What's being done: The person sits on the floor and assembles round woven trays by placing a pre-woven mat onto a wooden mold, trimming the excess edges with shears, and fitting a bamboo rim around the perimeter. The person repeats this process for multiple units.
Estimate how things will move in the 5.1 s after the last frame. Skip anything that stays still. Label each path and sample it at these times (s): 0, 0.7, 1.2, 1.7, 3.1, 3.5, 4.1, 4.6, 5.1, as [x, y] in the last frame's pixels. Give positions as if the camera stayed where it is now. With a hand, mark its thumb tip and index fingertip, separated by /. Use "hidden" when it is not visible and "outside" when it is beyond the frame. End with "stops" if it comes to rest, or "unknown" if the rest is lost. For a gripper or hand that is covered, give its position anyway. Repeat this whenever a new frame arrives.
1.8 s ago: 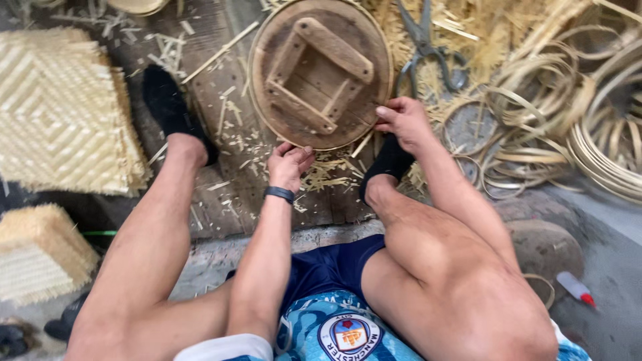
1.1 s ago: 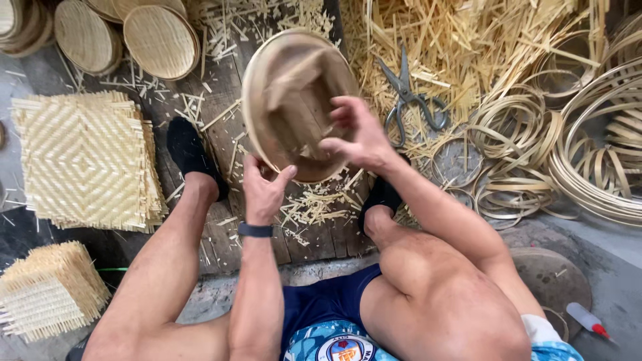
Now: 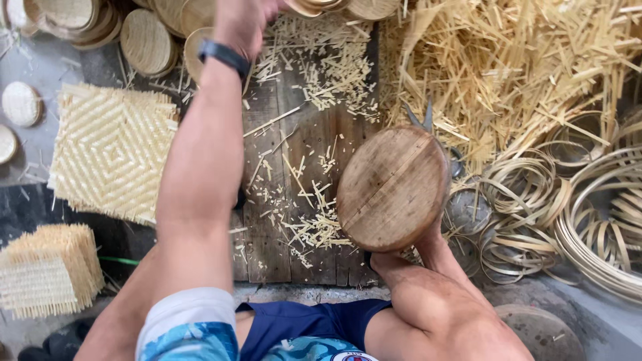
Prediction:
round wooden mold: [392, 189] [298, 163] [265, 154] [265, 154] [265, 154] hidden hidden hidden hidden
woven bamboo mat: [112, 152] [112, 152] [111, 158] [117, 163] [348, 137] [333, 142] [326, 132] [330, 137] [330, 137]
right hand: [432, 188]/[404, 177] [391, 178]/[374, 167] [369, 203]/[359, 207] [376, 196]/[372, 204] [330, 179]/[330, 146] [332, 181]/[333, 147] [559, 211]/[602, 199] [623, 294]/[631, 301] [624, 308]/[627, 290]

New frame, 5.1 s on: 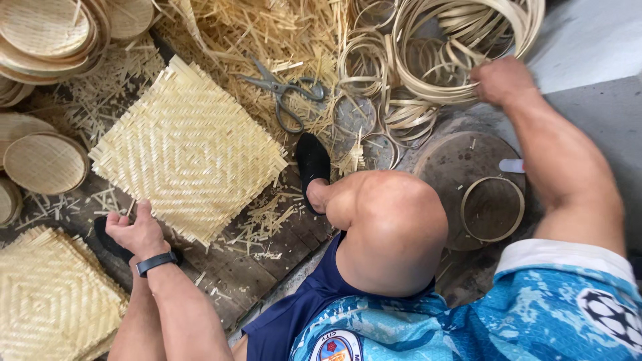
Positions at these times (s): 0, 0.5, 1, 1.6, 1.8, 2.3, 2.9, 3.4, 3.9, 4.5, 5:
bamboo rim hoop: [466, 35] [464, 26] [149, 235] [246, 277] [181, 254] [147, 212] [149, 188] [166, 179] [173, 174] [175, 177] [177, 163]
left hand: [144, 203]/[113, 212] [126, 180]/[95, 178] [122, 243]/[58, 247] [84, 211]/[163, 224] [99, 215]/[143, 213] [39, 223]/[74, 235] [123, 216]/[108, 214] [142, 210]/[131, 208] [150, 209]/[143, 207] [154, 213]/[147, 211] [153, 184]/[151, 184]
right hand: [478, 89]/[471, 76] [427, 61]/[434, 53] [201, 187]/[166, 182] [158, 223]/[159, 212] [150, 183]/[139, 157] [206, 64]/[220, 94] [209, 125]/[197, 111] [216, 117]/[211, 113] [223, 116]/[219, 110] [223, 117]/[220, 111] [212, 218]/[177, 199]

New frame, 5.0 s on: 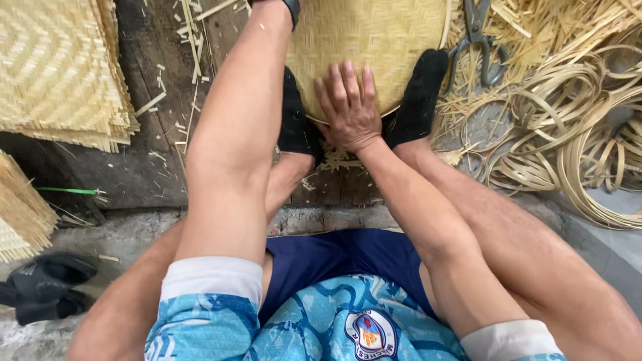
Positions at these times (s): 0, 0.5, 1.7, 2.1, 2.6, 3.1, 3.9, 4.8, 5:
round wooden mold: hidden hidden hidden hidden hidden hidden [344, 58] [350, 76] [353, 62]
woven bamboo mat: [363, 42] [350, 35] [355, 42] [345, 70] [347, 58] [357, 13] [344, 53] [351, 70] [354, 57]
bamboo rim hoop: [361, 42] [350, 36] [354, 42] [345, 71] [347, 58] [357, 13] [344, 58] [349, 76] [352, 62]
large metal shears: [475, 37] [475, 37] [475, 37] [475, 37] [475, 37] [475, 37] [475, 37] [452, 65] [442, 66]
right hand: [315, 118]/[319, 75] outside outside/[427, 15] [451, 40]/[458, 45] [436, 92]/[447, 86] [497, 22]/[452, 30] [358, 51]/outside [434, 103]/[459, 89] [431, 103]/[452, 87]

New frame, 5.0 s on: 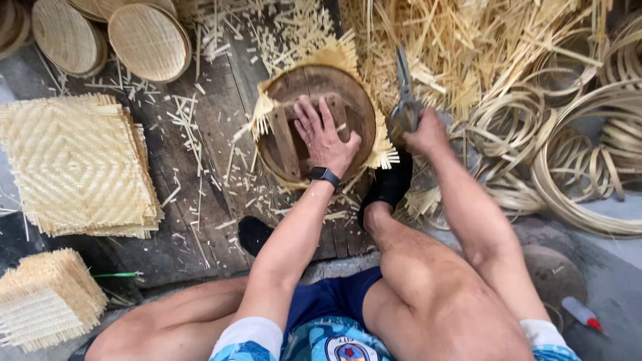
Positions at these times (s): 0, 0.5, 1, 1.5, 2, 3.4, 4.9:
round wooden mold: [316, 124] [314, 123] [317, 128] [318, 127] [313, 136] [310, 129] [298, 126]
woven bamboo mat: [317, 120] [315, 120] [318, 126] [317, 127] [312, 138] [308, 131] [296, 126]
bamboo rim hoop: [316, 124] [314, 123] [317, 128] [317, 127] [312, 136] [309, 129] [298, 126]
large metal shears: [407, 100] [396, 113] [381, 101] [384, 98] [389, 98] [383, 94] [362, 88]
left hand: [355, 130]/[316, 96] [355, 132]/[320, 96] [352, 147]/[329, 103] [340, 161]/[344, 114] [336, 165]/[341, 125] [324, 171]/[329, 124] [335, 141]/[306, 97]
right hand: [408, 133]/[424, 114] [399, 133]/[416, 117] [390, 116]/[407, 103] [386, 108]/[410, 94] [397, 111]/[411, 107] [392, 107]/[401, 97] [368, 99]/[384, 90]

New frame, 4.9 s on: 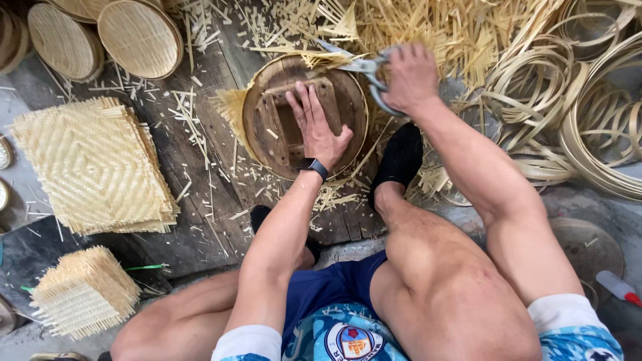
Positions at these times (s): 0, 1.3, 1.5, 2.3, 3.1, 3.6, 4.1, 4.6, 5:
large metal shears: [369, 66] [371, 71] [358, 66] [353, 62] [383, 66] [436, 34] [428, 28] stops
left hand: [346, 127]/[309, 85] [345, 127]/[305, 108] [347, 134]/[314, 102] [337, 163]/[330, 118] [313, 179]/[333, 137] [317, 50]/[311, 42] [330, 56]/[319, 58] [252, 104]/[247, 101] [269, 154]/[269, 156]
right hand: [378, 76]/[395, 64] [389, 73]/[402, 65] [388, 72]/[396, 63] [378, 73]/[396, 56] [403, 68]/[414, 61] [423, 85]/[452, 52] [363, 106]/[370, 107] [366, 118]/[371, 114] [371, 115]/[374, 110]

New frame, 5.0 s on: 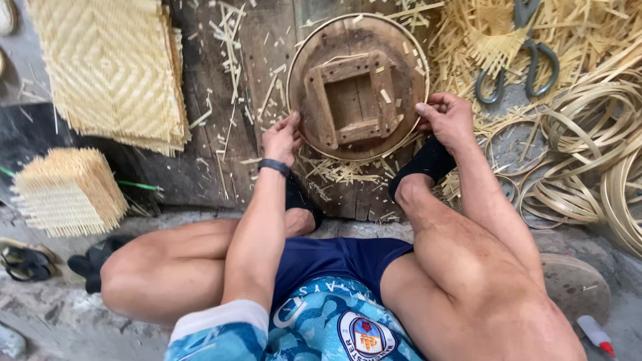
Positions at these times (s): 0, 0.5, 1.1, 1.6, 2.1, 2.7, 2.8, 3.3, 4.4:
round wooden mold: [357, 87] [368, 68] [361, 68] [431, 99] [436, 117] [385, 62] [346, 61] stops
bamboo rim hoop: [357, 87] [367, 67] [358, 67] outside outside hidden hidden hidden hidden
left hand: [296, 115]/[295, 117] [341, 132]/[337, 131] [318, 121]/[306, 119] outside outside [203, 109]/[158, 103] [195, 112]/[168, 107] [166, 139]/[165, 138] [179, 106]/[163, 100]
right hand: [419, 108]/[423, 103] [426, 99]/[429, 98] [389, 97]/[404, 66] [478, 113]/[455, 87] [497, 120]/[468, 93] [454, 93]/[442, 90] [422, 112]/[418, 123] [398, 129]/[394, 135] [407, 124]/[401, 127]

